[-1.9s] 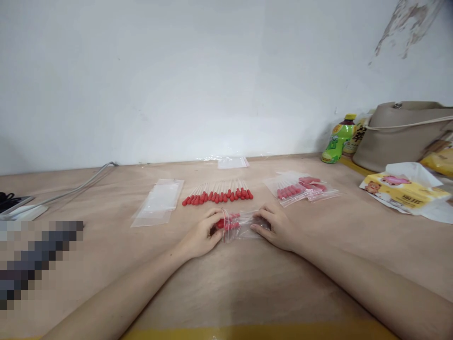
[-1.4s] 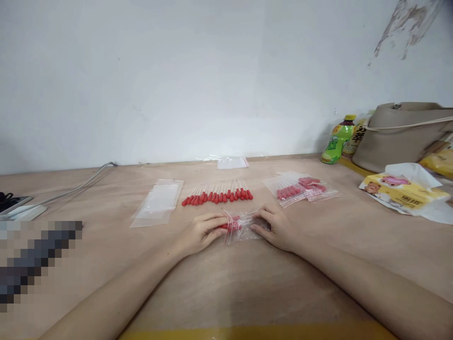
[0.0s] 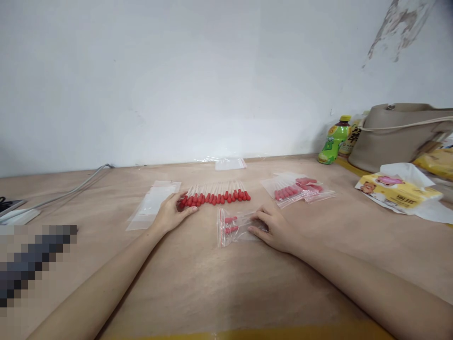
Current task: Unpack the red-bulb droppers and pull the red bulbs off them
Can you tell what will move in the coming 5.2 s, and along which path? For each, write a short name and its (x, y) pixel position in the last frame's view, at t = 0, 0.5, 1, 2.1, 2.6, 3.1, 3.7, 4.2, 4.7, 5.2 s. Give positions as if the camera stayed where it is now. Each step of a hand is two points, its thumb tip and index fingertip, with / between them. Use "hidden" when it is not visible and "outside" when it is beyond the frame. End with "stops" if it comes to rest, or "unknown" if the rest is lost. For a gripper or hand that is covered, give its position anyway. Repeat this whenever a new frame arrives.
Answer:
clear zip bag: (238, 228) (238, 227) (239, 230) (236, 229) (235, 228) (235, 228) (237, 230) (240, 226) (184, 200) (152, 207)
clear zip bag: (280, 190) (280, 190) (280, 190) (280, 190) (280, 190) (280, 190) (280, 190) (280, 190) (277, 190) (271, 200)
bunch of red-bulb droppers: (236, 225) (236, 225) (233, 226) (202, 208) (206, 195) (210, 195) (208, 195) (208, 195) hidden hidden
left hand: (196, 207)/(189, 191) (205, 215)/(203, 211) (230, 233)/(234, 226) (195, 209)/(199, 204) (203, 195)/(210, 192) (213, 201)/(217, 197) (209, 240)/(220, 210) (221, 240)/(213, 230) (167, 185)/(158, 175) (153, 186)/(146, 179)
right hand: (252, 228)/(251, 223) (252, 228)/(251, 224) (252, 231)/(249, 223) (252, 231)/(250, 223) (252, 232)/(251, 224) (252, 232)/(250, 223) (253, 241)/(242, 216) (280, 205)/(271, 197) (293, 197)/(289, 198) (288, 216)/(283, 216)

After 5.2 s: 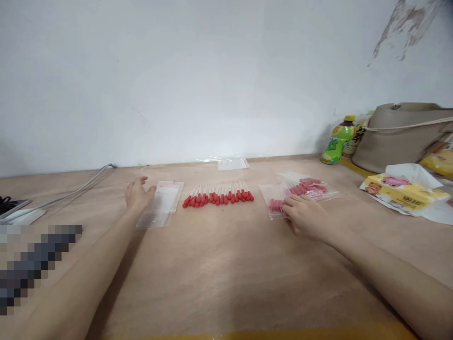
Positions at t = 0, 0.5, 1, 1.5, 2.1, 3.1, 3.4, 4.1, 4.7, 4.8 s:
clear zip bag: (276, 201) (259, 235) (232, 237) (222, 238) (222, 242) (220, 235) (224, 230) (223, 229) stops
bunch of red-bulb droppers: hidden hidden hidden hidden hidden hidden hidden (227, 225) (237, 220) (241, 216)
left hand: (156, 186)/(149, 179) (218, 244)/(227, 215) (223, 229)/(217, 220) (229, 224)/(240, 218) (230, 224)/(242, 225) (222, 220)/(229, 213) (224, 244)/(222, 213) (224, 242)/(224, 217) stops
right hand: (292, 217)/(287, 217) (262, 228)/(269, 234) (243, 218)/(248, 220) (244, 236)/(241, 236) (242, 234)/(240, 237) (244, 223)/(235, 222) (240, 232)/(233, 224) (231, 239)/(230, 224) (245, 216)/(244, 213) (249, 210)/(248, 208)

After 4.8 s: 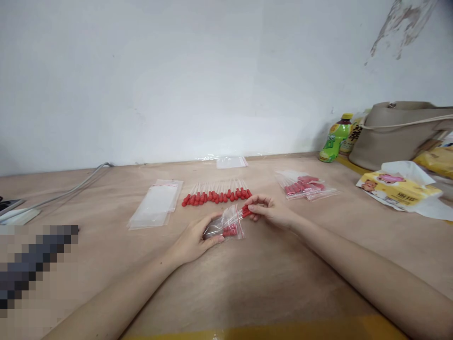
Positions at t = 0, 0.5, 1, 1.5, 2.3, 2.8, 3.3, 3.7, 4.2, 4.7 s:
clear zip bag: (224, 224) (224, 223) (225, 224) (225, 224) (226, 226) (226, 224) (227, 224) (226, 225) (217, 229) (222, 231)
bunch of red-bulb droppers: (241, 213) (237, 175) (221, 193) (222, 193) (222, 193) (222, 193) hidden hidden hidden hidden
bunch of red-bulb droppers: (226, 231) (226, 231) (226, 231) (226, 231) (233, 224) (264, 176) (233, 189) (233, 191) (233, 191) hidden
left hand: (222, 238)/(222, 216) (222, 235)/(221, 215) (222, 236)/(221, 216) (221, 237)/(222, 213) (221, 236)/(225, 214) (220, 235)/(222, 212) (220, 235)/(223, 214) (221, 235)/(224, 214) (205, 216)/(202, 215) (217, 236)/(223, 217)
right hand: (248, 208)/(247, 206) (244, 178)/(236, 181) (223, 197)/(211, 194) (244, 210)/(242, 212) (236, 229)/(237, 223) (271, 171)/(267, 167) (237, 189)/(227, 187) (246, 209)/(239, 206) (244, 248)/(234, 236) (245, 246)/(237, 242)

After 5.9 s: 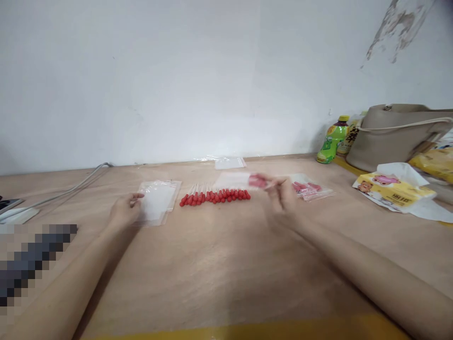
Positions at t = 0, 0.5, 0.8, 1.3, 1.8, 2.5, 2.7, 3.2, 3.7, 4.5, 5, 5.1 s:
clear zip bag: (180, 217) (147, 204) stops
clear zip bag: (244, 181) (218, 231) (219, 231) (218, 238) (217, 239) (216, 240) (216, 240) (212, 233) (223, 225) stops
bunch of red-bulb droppers: hidden hidden hidden hidden hidden hidden hidden hidden hidden (232, 215) (268, 173) (263, 178)
right hand: (272, 188)/(271, 188) (242, 234)/(237, 233) (243, 234)/(243, 231) (242, 229)/(239, 231) (240, 229)/(239, 232) (239, 227)/(239, 230) (239, 225)/(241, 231) (239, 226)/(233, 223) (231, 227)/(229, 221) (236, 216)/(232, 214) (275, 176)/(273, 172) (269, 183)/(266, 178)

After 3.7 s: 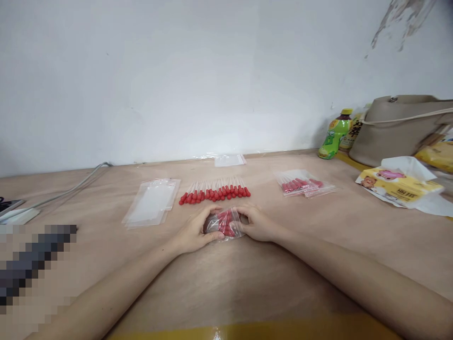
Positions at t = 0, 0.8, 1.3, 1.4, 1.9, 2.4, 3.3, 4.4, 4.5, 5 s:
bunch of red-bulb droppers: hidden (231, 213) (267, 169) (263, 175) (250, 187) (252, 189) (250, 189) (250, 189) (250, 189) hidden
bunch of red-bulb droppers: hidden (226, 228) (226, 228) (226, 228) (226, 228) (226, 228) (228, 223) (260, 195) (267, 186) (251, 186)
right hand: (231, 225)/(228, 219) (236, 214)/(232, 212) (275, 172)/(273, 169) (269, 180)/(266, 175) (256, 194)/(249, 191) (254, 195)/(254, 186) (235, 233)/(229, 221) (267, 186)/(264, 185) (273, 177)/(271, 177) (252, 188)/(243, 184)

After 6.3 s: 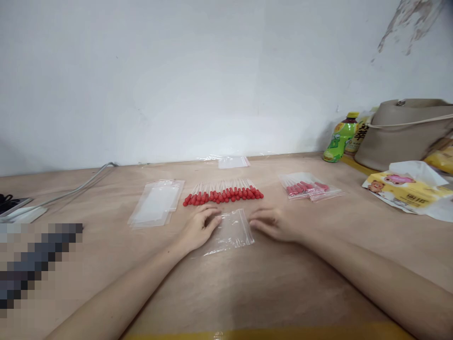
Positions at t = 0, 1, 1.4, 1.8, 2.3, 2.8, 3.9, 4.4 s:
clear zip bag: (228, 232) (159, 200) (157, 204) stops
clear zip bag: (297, 185) (293, 181) (254, 184) (234, 232) (229, 236) (227, 243) (222, 238) (223, 236)
left hand: (221, 217)/(222, 213) (151, 198)/(146, 193) (169, 189)/(165, 184) (236, 249)/(236, 215) (230, 225)/(238, 221) (232, 229)/(239, 228) (228, 223)/(233, 225) (230, 222)/(230, 223)
right hand: (256, 222)/(250, 221) (297, 186)/(296, 184) (272, 180)/(273, 181) (240, 216)/(240, 220) (241, 231)/(238, 216) (235, 230)/(237, 216) (241, 226)/(236, 230) (237, 221)/(238, 224)

